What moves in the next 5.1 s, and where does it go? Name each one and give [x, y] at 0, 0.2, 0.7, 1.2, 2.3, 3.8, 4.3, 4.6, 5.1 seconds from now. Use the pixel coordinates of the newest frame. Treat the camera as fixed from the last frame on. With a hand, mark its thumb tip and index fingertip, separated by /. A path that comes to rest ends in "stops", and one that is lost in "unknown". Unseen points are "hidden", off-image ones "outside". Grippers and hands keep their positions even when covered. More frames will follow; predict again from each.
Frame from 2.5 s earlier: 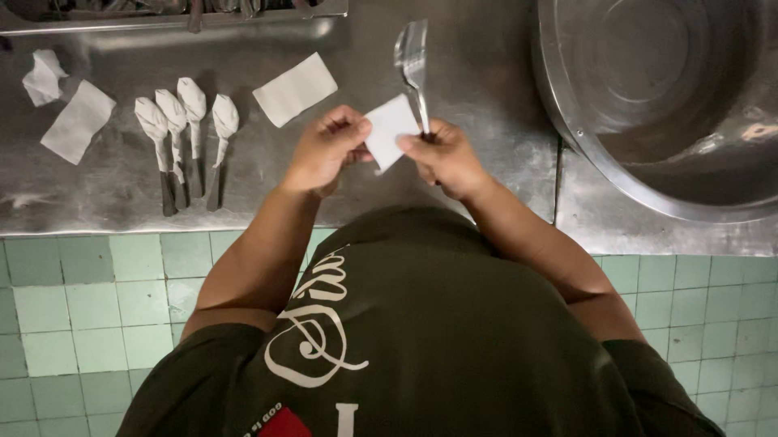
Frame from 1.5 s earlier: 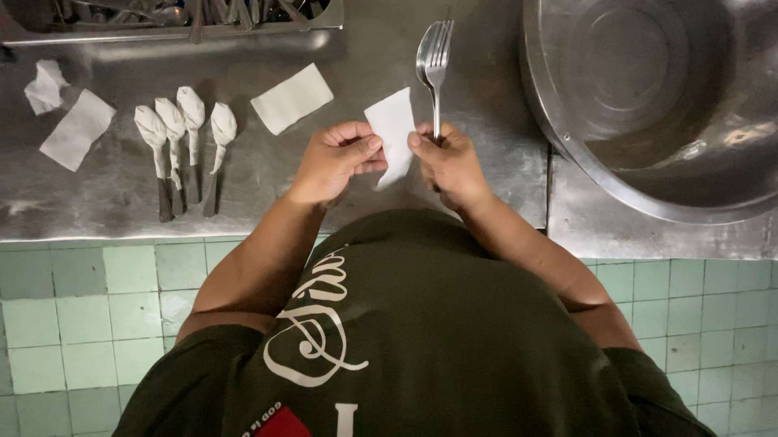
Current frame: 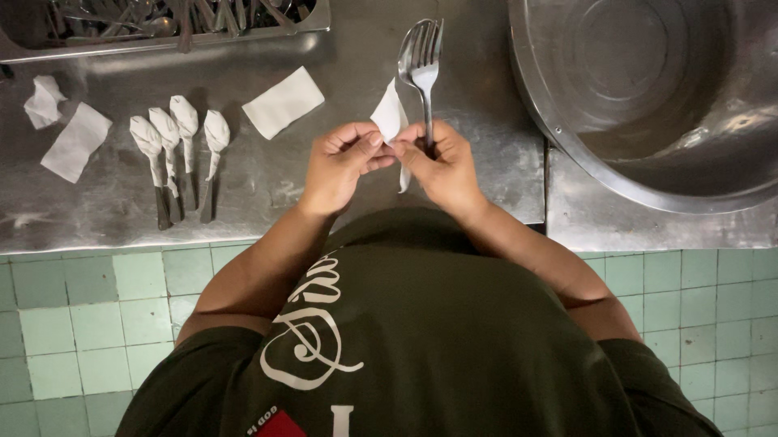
metal fork and spoon pair: [425, 95] [422, 97] [432, 93] [439, 103] [430, 129] [435, 116] [389, 92] [394, 124] [422, 126]
white paper napkin: [391, 124] [391, 123] [392, 141] [388, 152] [384, 142] stops
white paper napkin: [283, 103] [283, 103] [283, 103] [283, 103] [286, 91] [272, 84] [368, 160] [378, 172] [392, 173]
white paper napkin: hidden hidden hidden hidden hidden [271, 81] [333, 147] [342, 147] [353, 172]
left hand: [374, 136]/[384, 135] [377, 142]/[386, 134] [394, 152]/[389, 141] [360, 150]/[357, 144] [289, 113]/[283, 111] [244, 80]/[241, 81] [305, 135]/[337, 117] [362, 164]/[366, 151] [368, 184]/[350, 169]
right hand: [399, 148]/[403, 141] [395, 152]/[406, 140] [409, 141]/[408, 143] [418, 136]/[423, 138] [424, 166]/[423, 160] [423, 152]/[422, 148] [370, 145]/[376, 139] [394, 171]/[395, 163] [409, 164]/[421, 159]

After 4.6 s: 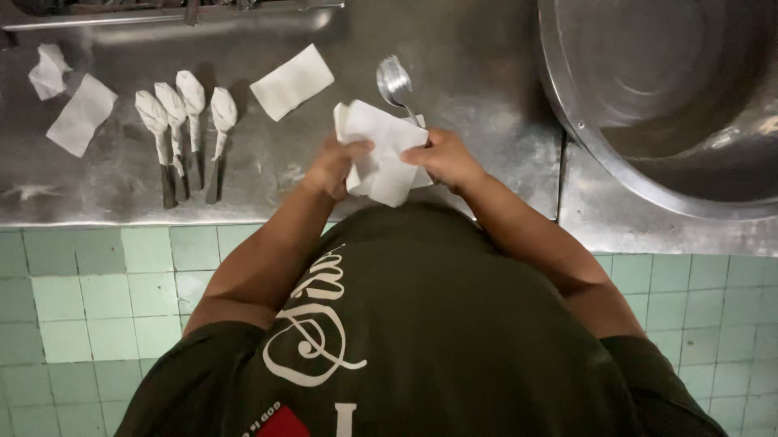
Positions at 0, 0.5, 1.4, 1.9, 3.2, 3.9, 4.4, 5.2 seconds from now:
metal fork and spoon pair: [405, 103] [434, 106] [432, 106] [430, 105] [474, 57] [451, 52] [466, 93] [498, 102]
white paper napkin: [387, 153] [399, 160] [406, 147] [405, 151] [467, 142] [404, 106] [413, 129] [433, 127]
white paper napkin: [350, 127] [360, 155] [364, 148] [370, 151] [408, 106] [345, 122] [297, 87] [305, 82]
left hand: [371, 145]/[375, 132] [376, 167]/[358, 151] [382, 156]/[360, 145] [385, 162]/[359, 141] [428, 137]/[432, 94] [343, 122]/[330, 105] [287, 76]/[270, 63] [408, 150]/[393, 131]
right hand: [404, 153]/[405, 145] [420, 147]/[433, 142] [429, 137]/[438, 135] [429, 136]/[439, 133] [456, 123]/[455, 124] [425, 101]/[423, 106] [431, 125]/[438, 124] [473, 140]/[476, 137]

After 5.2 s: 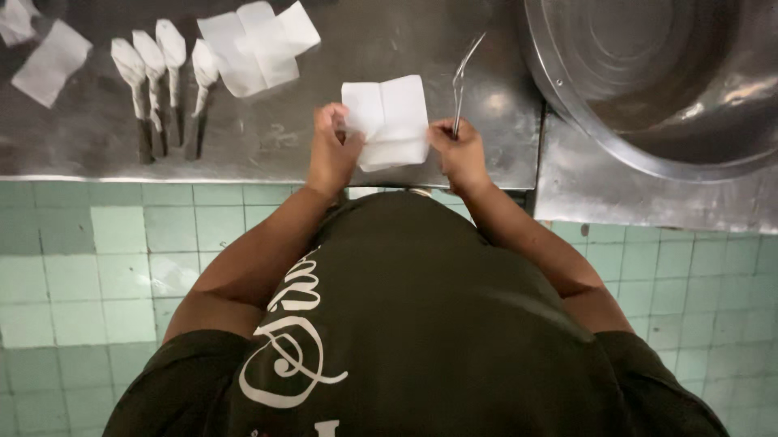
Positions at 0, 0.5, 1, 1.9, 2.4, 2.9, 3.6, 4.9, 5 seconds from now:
metal fork and spoon pair: [458, 91] [441, 101] [437, 96] [426, 94] [426, 95] [413, 144] [421, 149] stops
white paper napkin: [391, 154] [391, 154] [391, 154] [391, 154] [391, 154] [396, 106] [417, 117] [423, 124] [423, 124]
white paper napkin: [385, 114] [400, 135] [396, 141] [389, 139] [390, 141] [392, 157] [402, 162] [406, 168] [403, 168]
left hand: [361, 136]/[345, 114] [398, 153]/[402, 133] [368, 150]/[370, 131] [361, 151]/[361, 126] [369, 158]/[362, 136] [360, 116]/[353, 100] [389, 129]/[392, 129] [379, 149]/[390, 141] [378, 157]/[389, 144]
right hand: [430, 130]/[434, 127] [422, 126]/[424, 131] [420, 131]/[424, 130] [413, 127]/[423, 127] [414, 124]/[428, 119] [434, 166]/[424, 147] [445, 172]/[430, 149] stops

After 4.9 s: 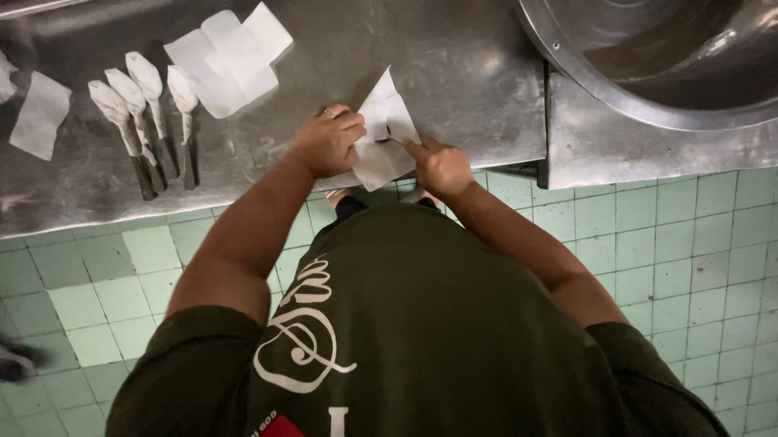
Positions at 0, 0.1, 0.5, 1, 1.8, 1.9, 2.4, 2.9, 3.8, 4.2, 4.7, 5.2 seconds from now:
metal fork and spoon pair: [399, 142] [399, 142] [396, 143] [398, 142] [360, 99] [339, 95] [281, 128] [227, 128] [224, 180] [251, 160] [245, 93] [227, 123]
white paper napkin: [387, 115] [387, 115] [389, 119] [391, 126] [316, 87] [303, 80] [213, 120] [141, 137] [80, 170] [167, 158] [164, 63] [147, 119]
white paper napkin: [383, 160] [380, 162] [391, 155] [392, 149] [329, 104] [314, 98] [226, 149] [170, 166] [117, 201] [191, 176] [183, 78] [163, 122]
left hand: [351, 146]/[361, 136] [352, 154]/[360, 138] [361, 128]/[366, 131] [372, 126]/[366, 112] [294, 68]/[230, 11] [283, 51]/[276, 16] [193, 74]/[197, 28] [141, 59]/outside [30, 69]/outside [137, 107]/[118, 10] [231, 98]/[200, 119] [165, 129]/[214, 94]
right hand: [424, 157]/[405, 140] [424, 156]/[405, 140] [422, 161]/[405, 144] [418, 157]/[405, 145] [377, 112]/[363, 90] [362, 113]/[353, 95] [286, 71]/outside [232, 123]/[187, 124] [321, 235]/[327, 226] [273, 165]/[276, 177] [262, 106]/[278, 109] [266, 132]/[251, 141]

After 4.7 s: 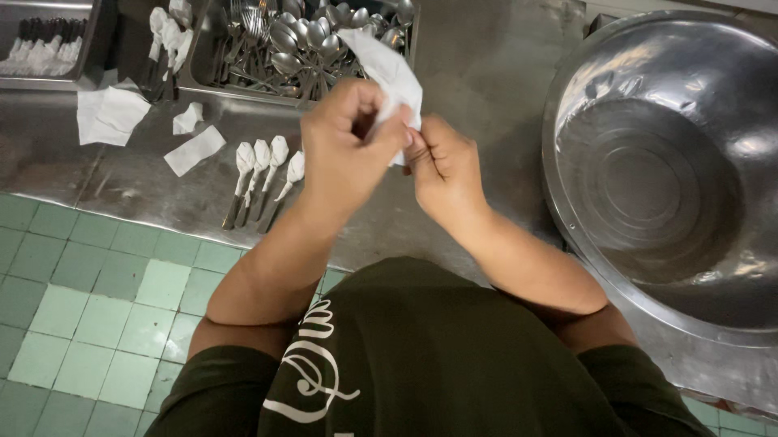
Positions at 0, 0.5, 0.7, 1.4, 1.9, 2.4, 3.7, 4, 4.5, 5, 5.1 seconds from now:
metal fork and spoon pair: [404, 119] [391, 126] [373, 139] [385, 121] [392, 121] [418, 125] [440, 134] [450, 145] [448, 150] [437, 154] [431, 154]
white paper napkin: [391, 87] [374, 102] [339, 94] [357, 77] [366, 64] [392, 71] [414, 102] [422, 107] [424, 109] [413, 117] [408, 119]
white paper napkin: [395, 95] [379, 106] [344, 99] [358, 83] [369, 68] [394, 75] [416, 105] [425, 109] [426, 113] [416, 120] [410, 123]
left hand: [402, 114]/[386, 115] [382, 106]/[402, 105] [346, 104]/[367, 113] [366, 104]/[380, 95] [394, 107]/[401, 103] [422, 115]/[424, 109] [440, 139]/[445, 126] [446, 144]/[451, 131] [448, 147]/[452, 139] [436, 147]/[439, 147] [435, 150]/[439, 142]
right hand: [405, 130]/[405, 141] [399, 144]/[384, 151] [426, 151]/[393, 177] [414, 177]/[398, 193] [426, 174]/[402, 193] [444, 169]/[439, 178] [472, 174]/[464, 185] [493, 173]/[472, 199] [481, 188]/[466, 206] [463, 195]/[455, 205] [469, 192]/[462, 198]

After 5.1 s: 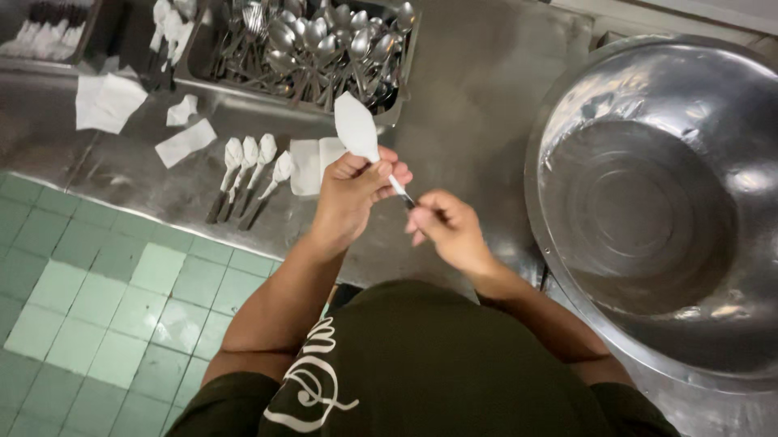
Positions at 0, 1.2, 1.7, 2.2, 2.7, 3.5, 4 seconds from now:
metal fork and spoon pair: [382, 168] [373, 163] [383, 174] [373, 171] [395, 174] [278, 176] [248, 175]
white paper napkin: [359, 131] [345, 126] [363, 136] [355, 137] [379, 134] [289, 151] [270, 148]
white paper napkin: [361, 135] [348, 128] [364, 139] [356, 141] [381, 136] [289, 153] [271, 151]
left hand: [385, 164]/[390, 157] [374, 162]/[381, 153] [377, 168]/[386, 161] [370, 165]/[379, 161] [387, 164]/[400, 163] [295, 183]/[293, 178] [261, 175]/[250, 175]
right hand: [417, 208]/[412, 213] [421, 201]/[404, 217] [405, 214]/[395, 225] [410, 210]/[410, 215] [420, 216]/[406, 230] [397, 253]/[401, 241] [414, 248]/[420, 242]

